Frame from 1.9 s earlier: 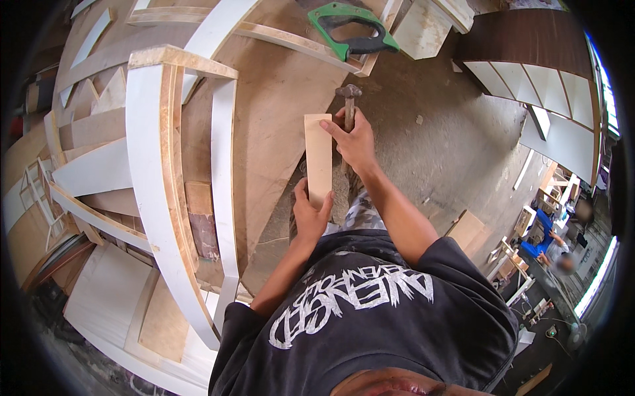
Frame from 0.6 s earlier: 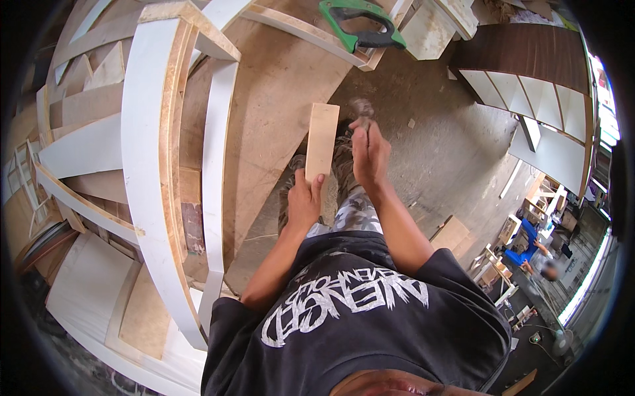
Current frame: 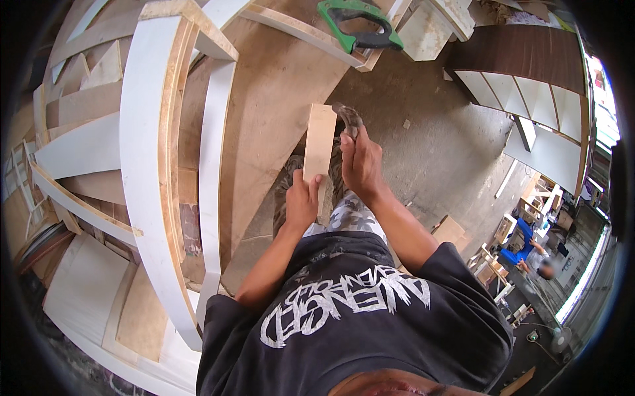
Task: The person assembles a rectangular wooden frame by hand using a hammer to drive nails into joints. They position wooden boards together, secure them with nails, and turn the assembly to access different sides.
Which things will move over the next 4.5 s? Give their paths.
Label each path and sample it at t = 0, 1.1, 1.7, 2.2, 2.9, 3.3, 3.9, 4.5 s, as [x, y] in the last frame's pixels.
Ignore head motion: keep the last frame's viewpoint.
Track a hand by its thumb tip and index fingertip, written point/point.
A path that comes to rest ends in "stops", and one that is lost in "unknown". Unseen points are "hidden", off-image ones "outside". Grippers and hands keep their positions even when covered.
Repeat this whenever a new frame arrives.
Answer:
hammer: [353, 131] [369, 142] [335, 136] [378, 131] [365, 136] [347, 134] [269, 75] [250, 63]
short wooden board with one white face: [319, 147] [328, 157] [207, 129] [208, 116] [213, 114] [214, 110] [215, 106] [222, 105]
left hand: [319, 175]/[308, 176] [315, 188]/[303, 185] [219, 165]/[192, 154] [223, 132]/[192, 124] [225, 131]/[196, 124] [226, 130]/[197, 123] [229, 128]/[199, 118] [230, 127]/[200, 118]
right hand: [339, 135]/[348, 139] [354, 143]/[355, 141] [332, 136]/[323, 135] [373, 129]/[364, 128] [358, 136]/[352, 136] [343, 140]/[336, 131] [276, 95]/[281, 82] [256, 73]/[264, 67]

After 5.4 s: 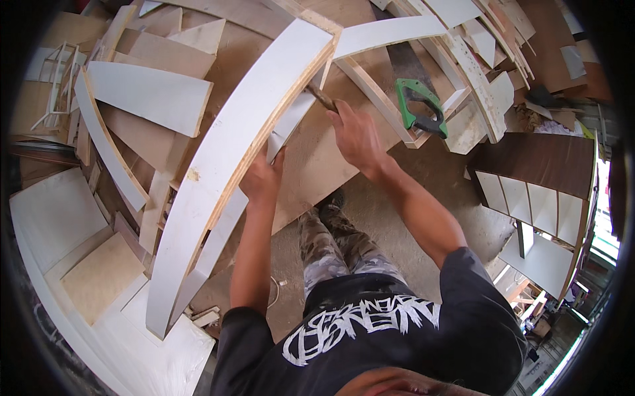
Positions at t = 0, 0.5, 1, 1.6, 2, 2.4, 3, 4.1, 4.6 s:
hammer: [327, 103] [335, 101] [327, 103] [326, 107] [329, 104] [326, 98] [327, 104] [348, 168] [312, 180]
left hand: [281, 150]/[263, 128] [283, 151]/[264, 128] [283, 150]/[264, 128] [282, 150]/[263, 129] [282, 150]/[264, 128] [283, 148]/[265, 127] [283, 149]/[265, 128] [260, 185]/[238, 166] [270, 181]/[249, 165]
right hand: [333, 114]/[337, 107] [336, 114]/[344, 114] [332, 113]/[342, 118] [329, 112]/[342, 114] [329, 115]/[342, 115] [326, 112]/[339, 115] [329, 110]/[342, 111] [343, 178]/[352, 189] [315, 189]/[321, 190]

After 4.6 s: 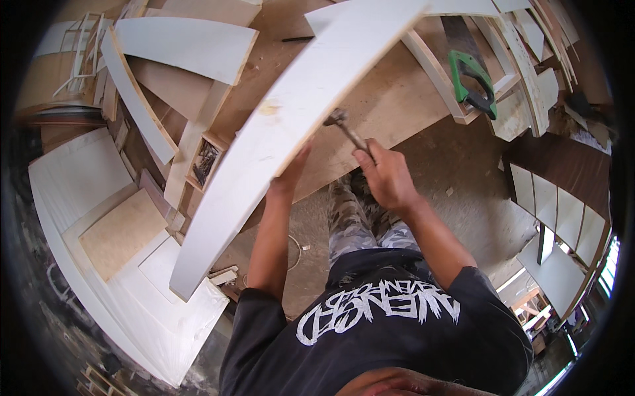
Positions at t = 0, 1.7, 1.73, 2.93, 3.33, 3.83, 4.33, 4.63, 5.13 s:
hammer: [357, 141] [322, 127] [322, 130] [334, 120] [333, 121] [330, 130] [334, 125] stops
left hand: [310, 139]/[290, 121] [316, 125]/[291, 111] [314, 124]/[290, 111] [322, 126]/[294, 107] [324, 124]/[294, 108] [320, 128]/[293, 111] [319, 126]/[294, 109] [314, 123]/[291, 109] [316, 121]/[291, 109]
right hand: [360, 150]/[365, 153] [324, 136]/[338, 132] [325, 136]/[339, 133] [335, 135]/[346, 130] [334, 136]/[347, 132] [339, 135]/[349, 130] [344, 138]/[352, 133] [334, 140]/[345, 134] [333, 137]/[348, 130]

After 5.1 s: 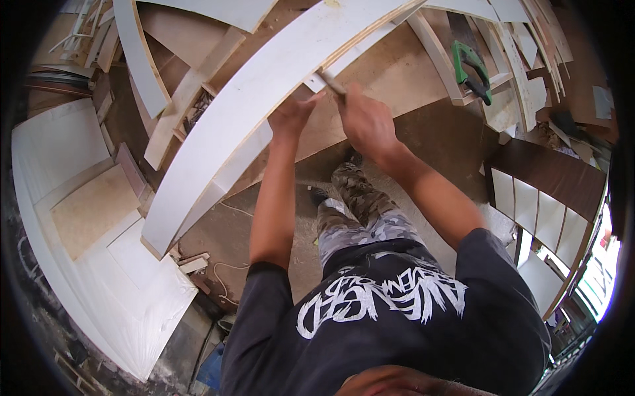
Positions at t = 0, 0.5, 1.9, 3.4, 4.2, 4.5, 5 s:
hammer: [336, 88] [339, 93] [334, 96] [416, 53] [408, 82] [406, 60] [411, 59]
short wooden board with one white face: [344, 60] [345, 63] [346, 62] hidden [348, 59] [353, 60] [377, 20]
white rectangular wooden frame: [258, 94] [258, 94] [258, 94] [258, 94] [258, 94] [258, 94] [294, 53]
left hand: [318, 91]/[297, 74] [322, 93]/[296, 76] [325, 98]/[296, 78] [320, 99]/[297, 78] [317, 101]/[295, 82] [318, 105]/[298, 85] [217, 196]/[215, 203]
right hand: [338, 102]/[352, 99] [345, 110]/[358, 104] [349, 109]/[357, 103] [415, 78]/[418, 64] [412, 100]/[415, 82] [406, 71]/[410, 52] outside

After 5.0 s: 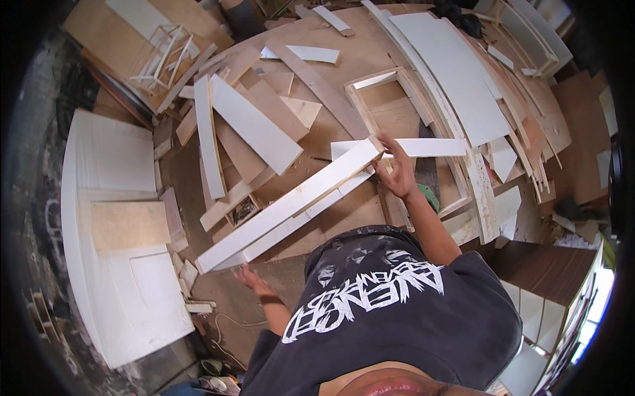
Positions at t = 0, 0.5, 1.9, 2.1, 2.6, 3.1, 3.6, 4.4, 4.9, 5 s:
hammer: [383, 197] [382, 199] [382, 199] [382, 199] [382, 199] [382, 199] [382, 199] [367, 207] [343, 195] [341, 193]
short wooden board with one white face: [330, 198] [316, 209] [309, 225] [316, 215] [326, 195] [324, 205] [324, 205] [328, 211] [323, 204] [323, 204]
white rectangular wooden frame: [293, 209] [273, 196] [279, 238] [284, 225] [290, 202] [287, 220] [287, 220] [293, 216] stops
left hand: [242, 263]/[239, 267] [198, 253]/[201, 259] [234, 283]/[237, 282] [236, 270]/[237, 269] [240, 262]/[240, 262] [299, 238]/[299, 231] [331, 231]/[329, 222] [274, 242]/[257, 224] [274, 211]/[255, 209] [274, 213]/[254, 214]
right hand: [375, 166]/[389, 129] [367, 132]/[372, 110] [365, 153]/[370, 139] [371, 147]/[374, 135] [369, 179]/[375, 168] [362, 225]/[367, 215] [371, 247]/[375, 239] [368, 215]/[369, 217] [345, 205]/[353, 206] [346, 206]/[353, 206]

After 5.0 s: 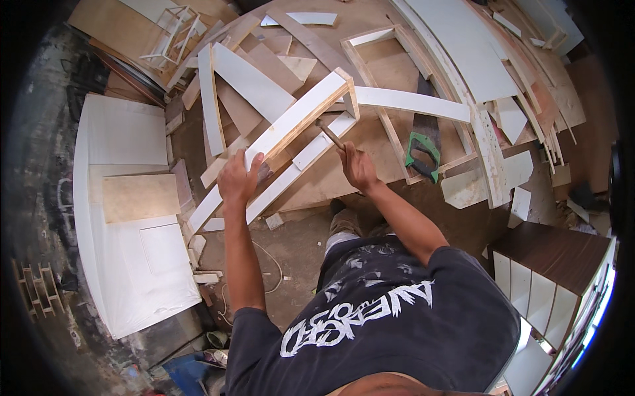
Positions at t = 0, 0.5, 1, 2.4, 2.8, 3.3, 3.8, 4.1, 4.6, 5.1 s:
hammer: [332, 137] [332, 138] [333, 139] [330, 137] [332, 136] [328, 131] [333, 131] [333, 137] [363, 158] [377, 144]
white rectangular wooden frame: [279, 152] [279, 152] [279, 152] [279, 152] [279, 152] [279, 152] [279, 152] [279, 152] [263, 144] [260, 131]
left hand: [260, 153]/[244, 157] [261, 155]/[243, 161] [263, 153]/[244, 160] [262, 155]/[244, 158] [261, 154]/[243, 156] [262, 151]/[243, 159] [261, 152]/[244, 158] [263, 151]/[244, 156] [259, 145]/[241, 126] [246, 123]/[237, 112]
right hand: [339, 152]/[348, 153] [340, 145]/[351, 140] [338, 150]/[347, 149] [341, 147]/[348, 147] [341, 144]/[347, 137] [336, 146]/[340, 144] [346, 144]/[348, 141] [342, 148]/[348, 143] [364, 168]/[373, 168] [379, 156]/[384, 155]

